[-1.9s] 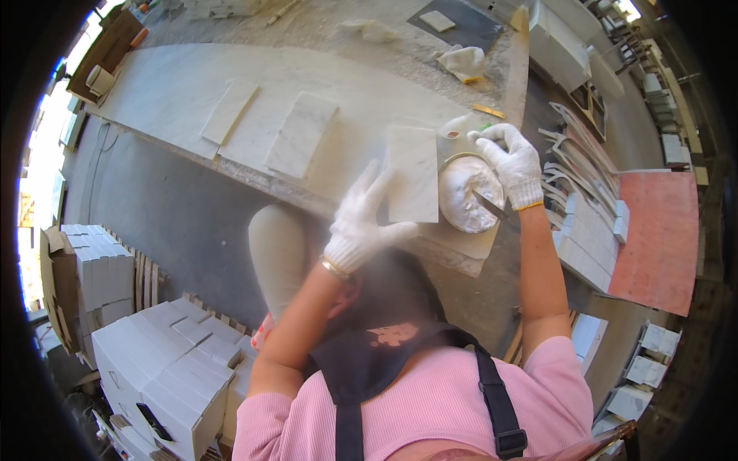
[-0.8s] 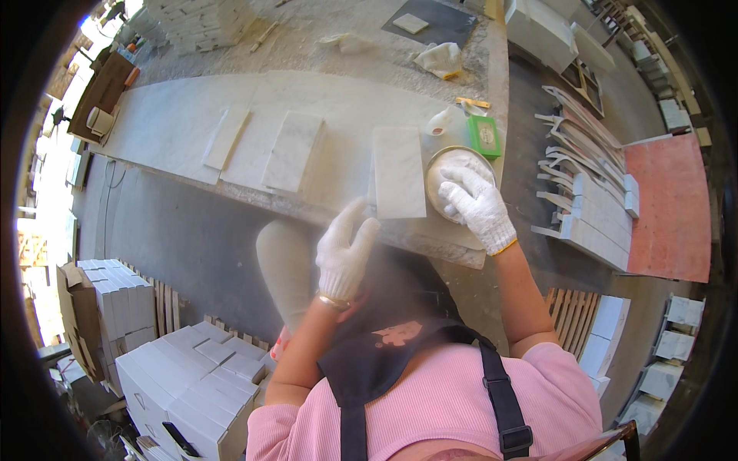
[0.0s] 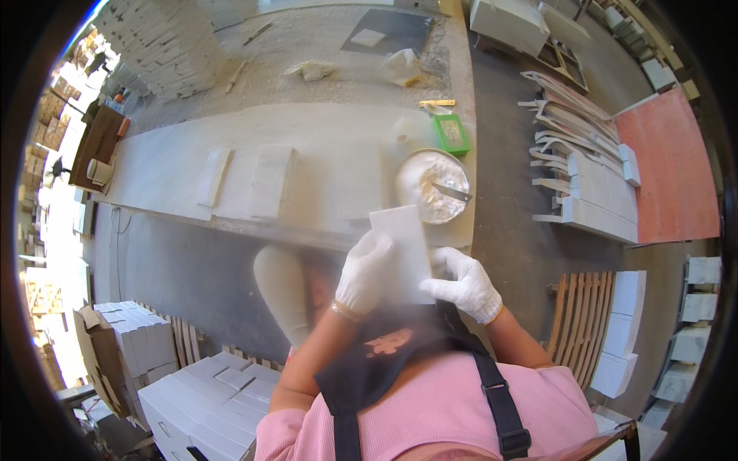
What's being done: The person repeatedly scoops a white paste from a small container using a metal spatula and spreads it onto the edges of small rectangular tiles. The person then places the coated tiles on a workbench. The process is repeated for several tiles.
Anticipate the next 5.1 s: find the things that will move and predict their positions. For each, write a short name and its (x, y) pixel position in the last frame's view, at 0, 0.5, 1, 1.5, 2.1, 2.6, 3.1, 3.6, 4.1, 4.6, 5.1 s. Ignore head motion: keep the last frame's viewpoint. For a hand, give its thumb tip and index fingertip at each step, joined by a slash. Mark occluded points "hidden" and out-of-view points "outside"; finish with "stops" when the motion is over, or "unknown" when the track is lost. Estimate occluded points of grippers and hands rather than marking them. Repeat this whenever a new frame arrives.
white rectangular marble tile: (404, 256) (421, 258) (422, 249) (422, 249) (428, 241) stops
flat metal spatula: (452, 192) (454, 193) (453, 190) (450, 189) (463, 193) (461, 196) (462, 194) (462, 195) (459, 205) (457, 209) (456, 185)
left hand: (388, 238)/(395, 226) (407, 236)/(417, 229) (407, 233)/(419, 231) (409, 230)/(419, 232) (416, 223)/(428, 218) (418, 220)/(429, 213) (418, 221)/(429, 218) (420, 221)/(432, 216) (421, 224)/(434, 216) (420, 223)/(434, 217) (415, 223)/(429, 222)
right hand: (423, 280)/(420, 256) (476, 191)/(481, 180) (460, 198)/(457, 184) (463, 193)/(459, 185) (484, 201)/(477, 188) (481, 208)/(476, 192) (484, 208)/(481, 193) (487, 206)/(482, 193) (482, 211)/(474, 203) (479, 213)/(472, 206) (466, 185)/(466, 180)

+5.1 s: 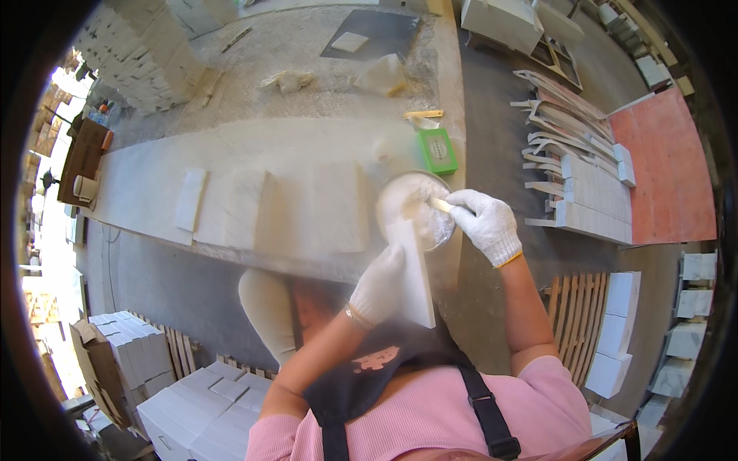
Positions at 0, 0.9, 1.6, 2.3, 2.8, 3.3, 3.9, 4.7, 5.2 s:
small white squeeze bottle: (381, 151) (438, 171) (471, 221) (467, 219) (467, 220) (468, 219) (397, 143) (383, 155) (383, 155)
left hand: (399, 250)/(414, 246) (397, 245)/(417, 244) (401, 251)/(421, 243) (402, 251)/(425, 241) (404, 252)/(428, 241) (406, 249)/(427, 242) (399, 246)/(404, 237) (398, 251)/(399, 243) (396, 249)/(398, 243)
right hand: (453, 206)/(454, 200) (435, 191)/(427, 159) (466, 239)/(463, 210) (463, 238)/(459, 209) (463, 238)/(458, 208) (464, 240)/(460, 207) (396, 154)/(397, 141) (449, 216)/(450, 203) (452, 210)/(449, 198)

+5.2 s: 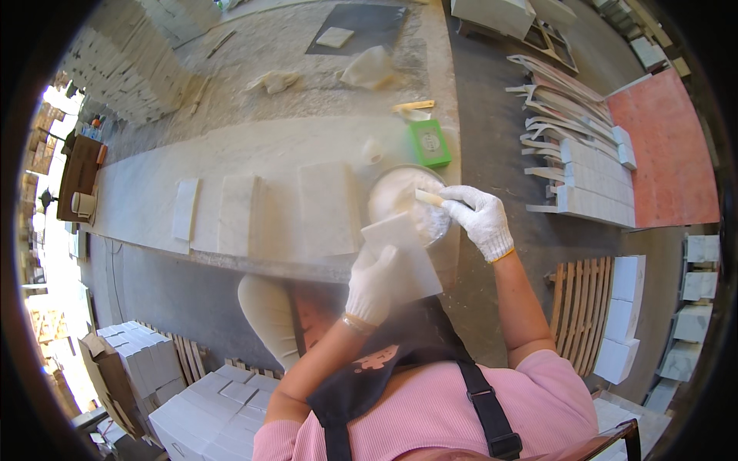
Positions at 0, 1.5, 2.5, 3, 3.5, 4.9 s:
flat metal spatula: (435, 201) (431, 214) (449, 207) (439, 206) stops
small white squeeze bottle: (374, 151) (374, 151) (374, 151) (374, 151) (414, 149) (462, 212)
right hand: (447, 204)/(444, 191) (460, 229)/(457, 213) (477, 214)/(472, 202) (404, 147)/(405, 121) (415, 161)/(408, 145) (461, 222)/(455, 206)

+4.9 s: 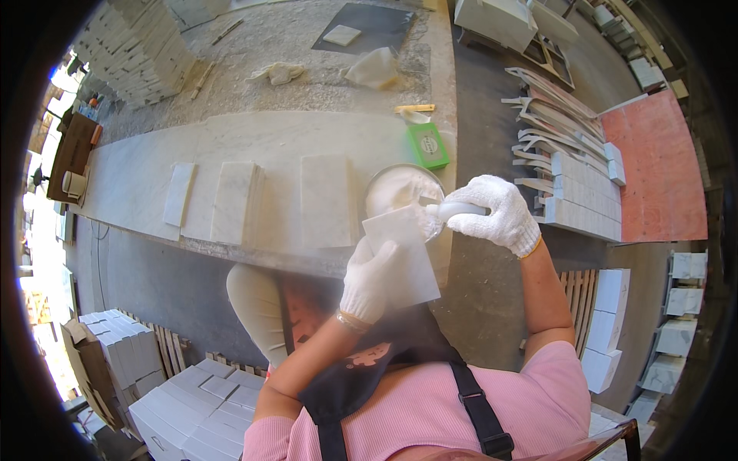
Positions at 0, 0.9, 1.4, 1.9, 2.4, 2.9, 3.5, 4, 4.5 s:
small white squeeze bottle: (458, 212) (458, 212) (420, 149) (382, 138) stops
right hand: (457, 222)/(451, 206) (457, 222)/(451, 206) (418, 149)/(415, 140) (382, 144)/(381, 127) (436, 209)/(435, 197) (432, 208)/(429, 200) (444, 220)/(441, 203) (445, 222)/(444, 206) (452, 218)/(449, 205)

